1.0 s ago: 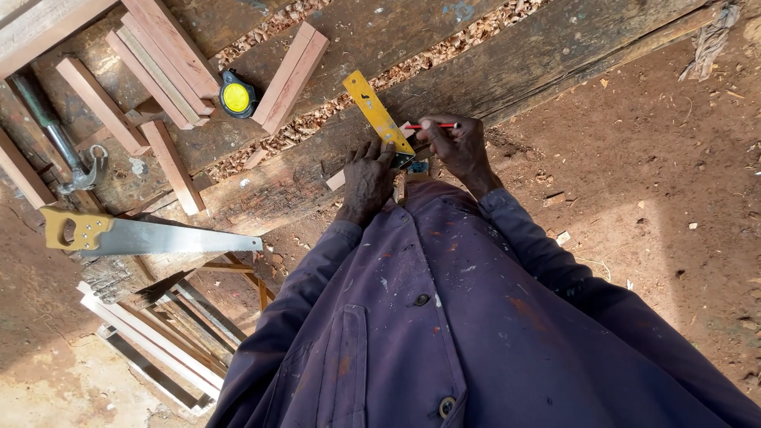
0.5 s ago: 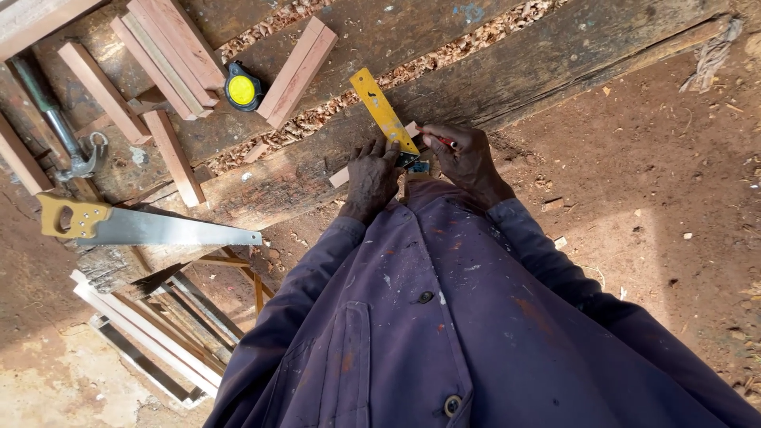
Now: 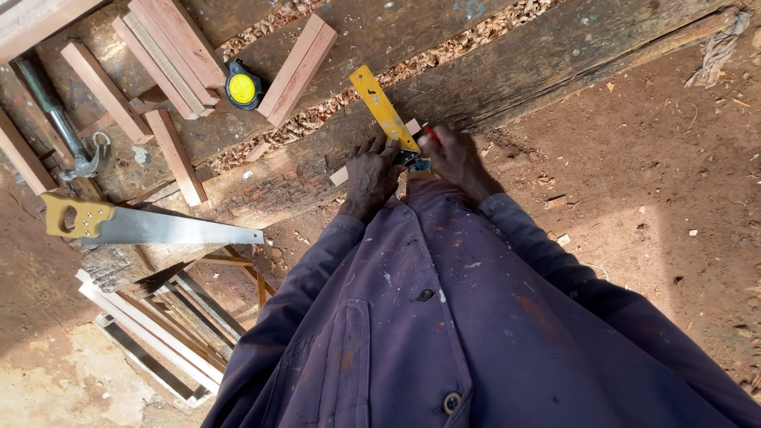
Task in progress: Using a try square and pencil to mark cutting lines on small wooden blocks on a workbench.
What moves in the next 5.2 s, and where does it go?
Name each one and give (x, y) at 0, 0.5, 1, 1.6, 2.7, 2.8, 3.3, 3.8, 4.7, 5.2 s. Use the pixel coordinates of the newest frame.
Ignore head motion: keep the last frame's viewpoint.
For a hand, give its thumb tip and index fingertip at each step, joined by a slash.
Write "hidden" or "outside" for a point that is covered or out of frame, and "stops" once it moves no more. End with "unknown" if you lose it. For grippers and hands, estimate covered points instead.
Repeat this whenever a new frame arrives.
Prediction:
yellow try square: (388, 118) (439, 118) (388, 121) (389, 116) (385, 119) (386, 118) (385, 119) (405, 109) (476, 98) (461, 105)
red pencil: (433, 137) (475, 143) (426, 143) (428, 140) (427, 121) (425, 129) (432, 138) (439, 131) (509, 130) (496, 135)
small wooden block: (375, 152) (389, 158) (378, 151) (377, 150) (373, 154) (373, 153) (374, 152) (375, 151) (369, 156) (368, 139)
left hand: (405, 168)/(399, 139) (386, 175)/(388, 157) (414, 168)/(392, 136) (403, 170)/(396, 136) (401, 171)/(393, 138) (402, 171)/(393, 137) (403, 171)/(394, 138) (408, 159)/(389, 129) (354, 149)/(355, 171) (345, 130)/(363, 156)
right hand: (424, 139)/(431, 146) (459, 152)/(457, 150) (408, 151)/(408, 150) (412, 145)/(410, 142) (413, 114)/(406, 113) (411, 121)/(402, 119) (418, 135)/(414, 133) (423, 145)/(427, 145) (485, 133)/(486, 129) (471, 139)/(473, 136)

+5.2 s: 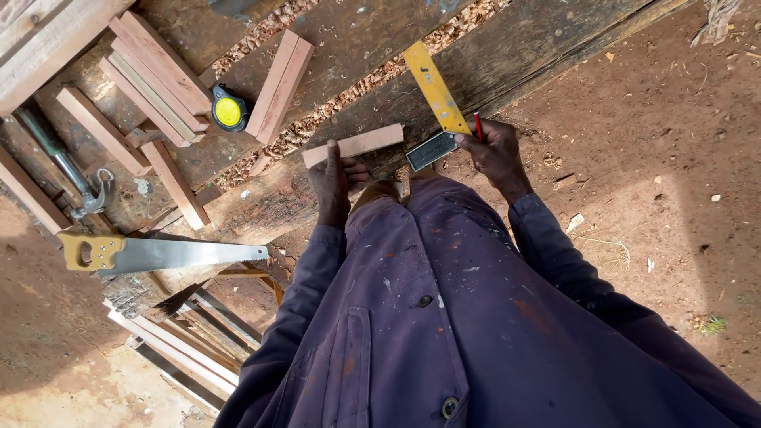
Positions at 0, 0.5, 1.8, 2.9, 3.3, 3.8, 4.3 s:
yellow try square: (440, 101) (383, 118) (362, 104) (360, 101) (359, 99) (361, 101) (413, 90)
red pencil: (479, 127) (427, 140) (407, 122) (399, 104) (390, 111) (423, 124) (457, 110)
small wooden block: (353, 145) (367, 138) (350, 129) (353, 132) (353, 129) (354, 133) (363, 125)
left hand: (329, 139)/(351, 162) (371, 154)/(358, 141) (382, 138)/(367, 110) (384, 140)/(367, 111) (383, 138)/(370, 109) (386, 143)/(370, 111) (360, 129)/(362, 123)
right hand: (455, 134)/(456, 131) (407, 149)/(408, 142) (387, 133)/(385, 131) (389, 106)/(384, 98) (383, 112)/(377, 99) (411, 119)/(413, 130) (439, 118)/(437, 119)

